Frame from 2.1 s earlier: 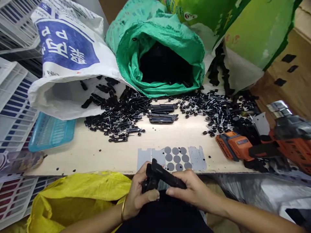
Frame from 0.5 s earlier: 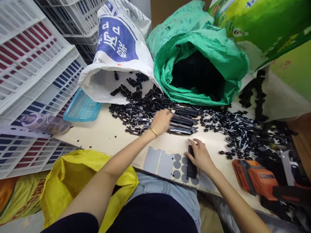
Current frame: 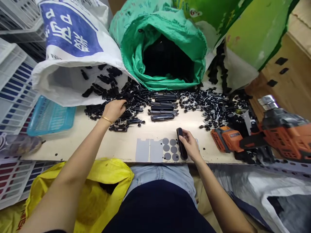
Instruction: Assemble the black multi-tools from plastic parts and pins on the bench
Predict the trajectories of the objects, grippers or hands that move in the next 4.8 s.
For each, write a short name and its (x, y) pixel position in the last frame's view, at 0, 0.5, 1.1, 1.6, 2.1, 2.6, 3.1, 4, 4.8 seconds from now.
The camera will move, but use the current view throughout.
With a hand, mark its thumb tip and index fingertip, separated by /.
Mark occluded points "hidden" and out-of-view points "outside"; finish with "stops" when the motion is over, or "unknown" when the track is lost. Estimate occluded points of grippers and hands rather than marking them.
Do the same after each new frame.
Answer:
black plastic tool body: (182, 144) (173, 137) (173, 138) (175, 137) (175, 137) (174, 137) (173, 138) (173, 139) (168, 135)
short black plastic link: hidden (168, 138) (165, 134) (168, 136) (168, 134) (167, 132) (166, 132) (162, 132) (167, 145)
left hand: (127, 108)/(130, 105) (165, 139)/(166, 133) (167, 135)/(166, 130) (169, 138)/(169, 133) (169, 135)/(169, 131) (168, 133)/(168, 130) (170, 133)/(170, 130) (164, 131)/(166, 127) (159, 138)/(159, 124)
right hand: (179, 135)/(179, 129) (172, 137)/(172, 131) (173, 141)/(171, 131) (174, 139)/(173, 131) (174, 139)/(173, 131) (172, 139)/(171, 131) (173, 140)/(171, 130) (227, 92)/(232, 92) (199, 133)/(192, 127)

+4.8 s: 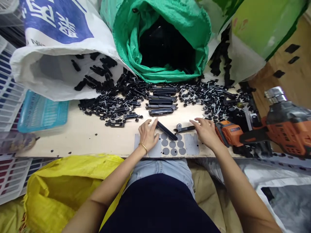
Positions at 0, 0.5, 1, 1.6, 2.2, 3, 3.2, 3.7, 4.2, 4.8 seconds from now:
black plastic tool body: (167, 131) (168, 128) (173, 137) (168, 149) (169, 152) (173, 150) (174, 145) (169, 133) (168, 131) (163, 128)
short black plastic link: (166, 140) (169, 149) (170, 156) (168, 176) (172, 183) (160, 161) (158, 156) (153, 147) (153, 143) (153, 136)
black forked plastic arm: (186, 129) (197, 126) (202, 128) (185, 131) (189, 132) (189, 128) (192, 129) (188, 128) (186, 132) (186, 132)
left hand: (158, 134)/(158, 119) (172, 130)/(170, 126) (183, 139)/(181, 136) (170, 153)/(172, 145) (169, 156)/(171, 149) (168, 156)/(169, 148) (168, 150)/(171, 142) (166, 134)/(169, 129) (168, 132)/(171, 127) (128, 115)/(132, 113)
right hand: (199, 128)/(192, 122) (188, 124)/(191, 132) (194, 131)/(192, 134) (177, 136)/(172, 142) (177, 136)/(173, 143) (178, 135)/(177, 144) (182, 132)/(178, 138) (172, 135)/(172, 128) (187, 125)/(186, 118) (205, 101)/(206, 98)

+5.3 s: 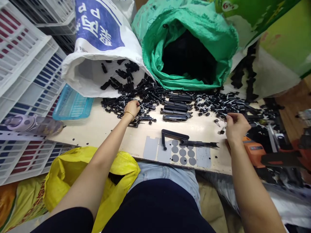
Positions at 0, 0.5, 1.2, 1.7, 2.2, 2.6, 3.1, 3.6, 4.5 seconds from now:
black plastic tool body: (175, 135) (175, 135) (175, 136) (176, 137) (175, 136) (174, 136) (178, 143) (182, 155) (184, 156)
black forked plastic arm: (200, 144) (200, 144) (202, 145) (204, 146) (204, 147) (203, 145) (205, 153) hidden hidden
metal pin with black knob: (225, 117) (192, 137) hidden hidden hidden hidden hidden hidden hidden
left hand: (138, 107)/(139, 106) (150, 122)/(152, 120) (159, 131)/(163, 132) (164, 132)/(165, 131) (163, 136)/(166, 126) (165, 136)/(166, 131) (174, 148)/(184, 135) (171, 156)/(182, 145) (195, 167)/(192, 142)
right hand: (226, 116)/(225, 114) (195, 134)/(195, 133) (190, 147)/(186, 137) (189, 149)/(189, 137) (188, 147)/(187, 137) (188, 146)/(186, 136) (185, 151)/(184, 138) (190, 163)/(196, 159) unknown

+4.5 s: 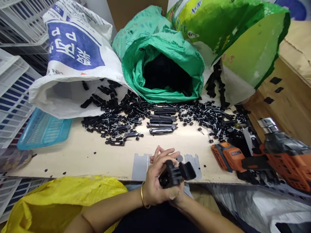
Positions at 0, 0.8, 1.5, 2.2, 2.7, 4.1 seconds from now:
black plastic tool body: (171, 175) (161, 138) stops
black plastic tool body: hidden (187, 84) (185, 153) (170, 157) stops
short black plastic link: hidden hidden hidden (160, 155) (164, 154) (166, 154)
left hand: (179, 190)/(174, 161) (174, 148)/(174, 131) (127, 118)/(128, 114) (162, 158)/(161, 152) (162, 156)/(163, 151) (168, 155)/(169, 149)

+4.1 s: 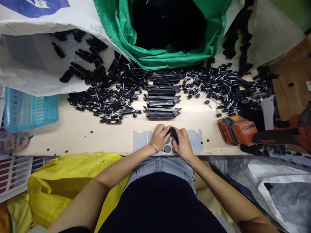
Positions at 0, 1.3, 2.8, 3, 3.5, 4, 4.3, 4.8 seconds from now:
black plastic tool body: (174, 135) (172, 140) (168, 149) (170, 147) (164, 133) (168, 133) (167, 132) (159, 131)
short black plastic link: (169, 131) (161, 130) (171, 179) (169, 177) (148, 150) (148, 149) (147, 147) (146, 141)
black forked plastic arm: hidden hidden (190, 124) (193, 126) (189, 134) (192, 131) (183, 137) (183, 137)
left hand: (170, 131)/(172, 126) (163, 131)/(164, 127) (169, 156)/(170, 149) (167, 155)/(169, 148) (159, 133)/(162, 129) (165, 134)/(164, 130) (166, 133)/(165, 128) (134, 109)/(137, 106)
right hand: (175, 139)/(172, 127) (244, 69)/(261, 63) (179, 133)/(176, 142) (183, 132)/(179, 142) (179, 141)/(181, 147) (172, 136)/(170, 128) (188, 122)/(186, 117) (214, 85)/(216, 86)

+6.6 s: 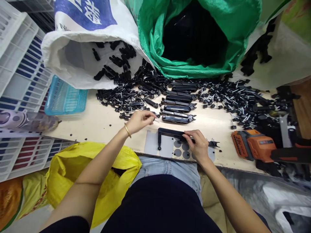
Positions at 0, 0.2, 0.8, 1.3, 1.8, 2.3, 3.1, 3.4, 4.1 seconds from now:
black plastic tool body: (172, 133) (172, 133) (173, 133) (172, 132) (168, 130) (178, 135) (184, 152) (179, 159) (179, 159)
short black plastic link: (159, 140) (160, 140) (160, 141) (160, 136) (159, 134) (167, 148) (185, 183) (179, 183) (181, 184)
black forked plastic arm: (204, 142) (206, 144) (206, 144) (200, 143) (200, 143) (200, 143) (212, 130) (209, 134) (218, 133)
left hand: (154, 117)/(156, 117) (155, 125)/(158, 126) (158, 129)/(163, 128) (160, 141)/(156, 126) (161, 140)/(158, 126) (173, 133)/(174, 133) (195, 161)/(190, 152) (188, 148)/(185, 160) (187, 147)/(187, 158)
right hand: (185, 134)/(184, 133) (185, 136)/(184, 134) (186, 138)/(185, 133) (168, 135)/(159, 127) (169, 134)/(158, 126) (186, 153)/(184, 154) (207, 132)/(199, 144) (201, 138)/(191, 145) (205, 137)/(193, 146)

